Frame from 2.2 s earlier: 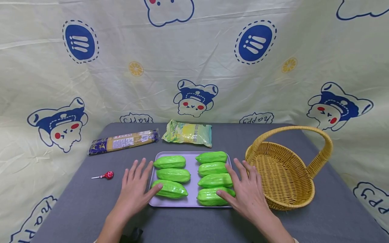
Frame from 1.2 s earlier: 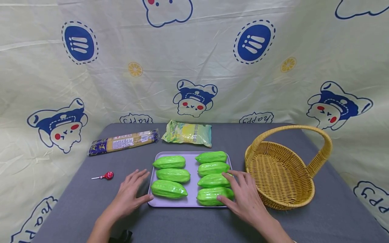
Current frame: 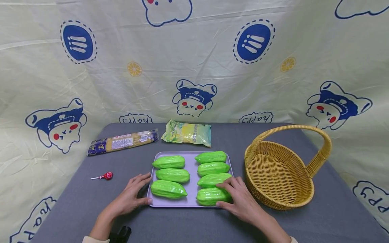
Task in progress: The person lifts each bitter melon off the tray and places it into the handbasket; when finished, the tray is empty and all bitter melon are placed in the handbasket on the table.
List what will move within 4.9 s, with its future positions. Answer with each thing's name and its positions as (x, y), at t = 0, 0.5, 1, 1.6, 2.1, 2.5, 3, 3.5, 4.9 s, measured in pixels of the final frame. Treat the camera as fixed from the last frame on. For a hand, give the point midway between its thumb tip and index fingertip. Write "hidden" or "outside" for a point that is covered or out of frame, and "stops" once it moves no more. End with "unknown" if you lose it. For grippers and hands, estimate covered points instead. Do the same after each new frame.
green bitter melon: (215, 196) (214, 197) (214, 196) (219, 193) (238, 186) (256, 181) (272, 173) (277, 164) (271, 158)
right hand: (223, 193) (223, 193) (223, 193) (228, 192) (248, 184) (265, 180) (281, 171) (285, 162) (278, 155)

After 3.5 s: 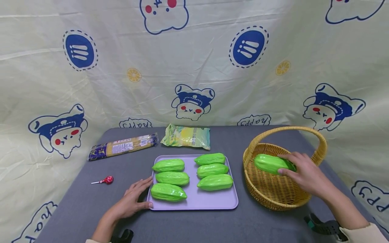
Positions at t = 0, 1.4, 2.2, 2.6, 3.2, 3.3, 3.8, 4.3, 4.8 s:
green bitter melon: (274, 165) (269, 159) (266, 163) (267, 162) (266, 160) stops
right hand: (282, 163) (276, 156) (272, 160) (273, 158) stops

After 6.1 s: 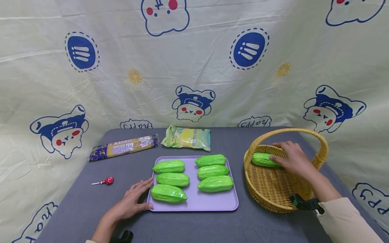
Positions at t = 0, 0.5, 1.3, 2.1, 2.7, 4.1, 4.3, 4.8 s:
right hand: (276, 150) (274, 154) (261, 172) (231, 185) (224, 178) (223, 182) (224, 181) (222, 186)

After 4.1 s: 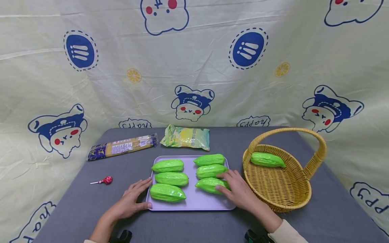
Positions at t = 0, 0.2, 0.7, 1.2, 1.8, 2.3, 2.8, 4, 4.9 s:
green bitter melon: (213, 186) (213, 186) (212, 190) (213, 192) (226, 181) (245, 175) (263, 169) (269, 162) (272, 169)
right hand: (222, 181) (223, 180) (221, 185) (221, 190) (234, 179) (253, 173) (270, 168) (278, 161) (279, 168)

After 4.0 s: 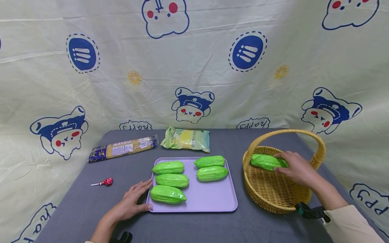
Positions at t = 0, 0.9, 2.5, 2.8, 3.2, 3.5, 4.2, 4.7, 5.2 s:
green bitter melon: (269, 163) (272, 170) (273, 173) stops
right hand: (278, 162) (279, 169) (278, 169) (276, 165) (274, 165) (270, 167) (252, 174) (232, 179) (223, 179)

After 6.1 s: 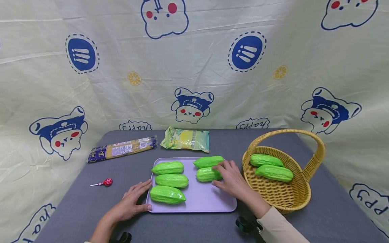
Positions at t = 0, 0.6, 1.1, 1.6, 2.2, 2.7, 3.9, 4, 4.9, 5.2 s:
green bitter melon: (211, 174) (211, 174) (211, 180) (213, 183) (212, 186) (208, 186) (218, 181) (221, 179) (253, 176) (263, 177)
right hand: (218, 175) (215, 173) (212, 177) (216, 175) (216, 179) (217, 183) (230, 180) (233, 179) (267, 176) (277, 178)

